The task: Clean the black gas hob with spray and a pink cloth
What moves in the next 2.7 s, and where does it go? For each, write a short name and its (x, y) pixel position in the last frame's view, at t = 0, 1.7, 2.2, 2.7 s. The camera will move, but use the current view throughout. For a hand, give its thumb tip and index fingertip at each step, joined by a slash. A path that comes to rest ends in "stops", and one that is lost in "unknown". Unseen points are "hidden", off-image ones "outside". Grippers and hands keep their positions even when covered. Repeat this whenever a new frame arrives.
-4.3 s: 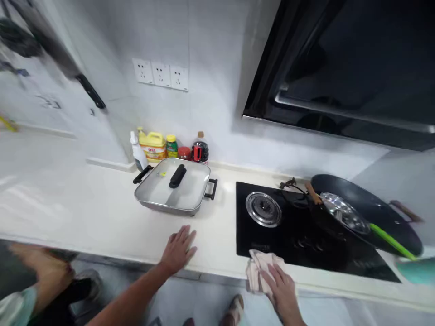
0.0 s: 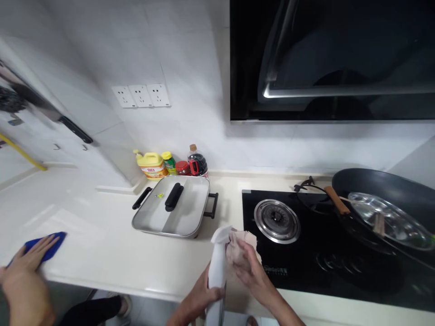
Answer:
white spray bottle: (217, 273) (247, 283) (243, 282) (250, 271)
right hand: (235, 267)/(237, 241) (235, 256)/(236, 248) unknown

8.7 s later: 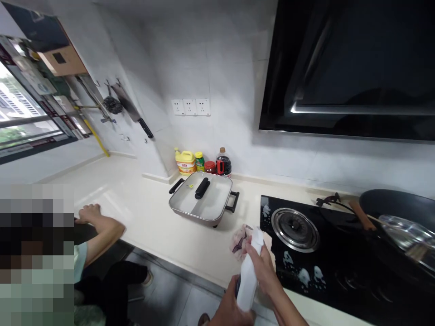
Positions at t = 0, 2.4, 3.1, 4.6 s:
white spray bottle: (249, 273) (159, 173) stops
pink cloth: (249, 246) (249, 246) (253, 246) (229, 263)
left hand: (251, 322)/(250, 284) (168, 190)/(158, 190) (208, 247)/(210, 254) (204, 263)/(203, 259)
right hand: (246, 242)/(248, 240) (241, 285)/(240, 274) (267, 247)/(270, 247) (260, 252)/(260, 256)

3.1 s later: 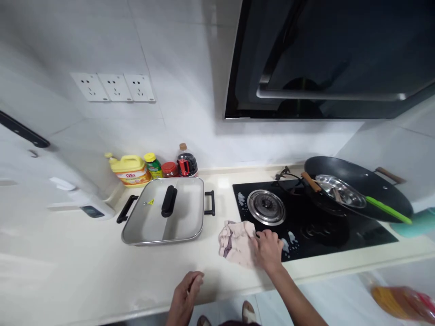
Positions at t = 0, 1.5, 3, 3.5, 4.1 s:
pink cloth: (243, 244) (228, 278) (280, 236) (249, 254) (284, 253)
left hand: (202, 277)/(205, 280) (202, 300)/(195, 289) (276, 242)/(272, 226) (240, 257)/(236, 242) (284, 253)/(282, 237)
right hand: (255, 238)/(256, 235) (251, 246)/(251, 249) (284, 229)/(287, 219) (254, 252)/(251, 235) (290, 250)/(284, 233)

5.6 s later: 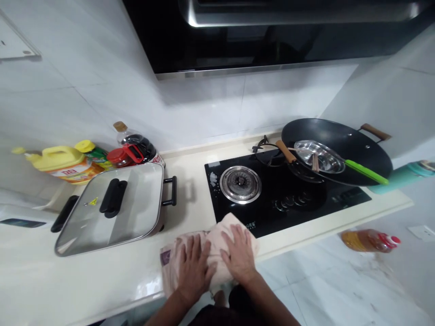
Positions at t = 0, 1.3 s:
pink cloth: (209, 256) (176, 269)
left hand: (211, 261)/(209, 241) (172, 281)/(167, 263)
right hand: (223, 249)/(222, 233) (191, 262)/(187, 244)

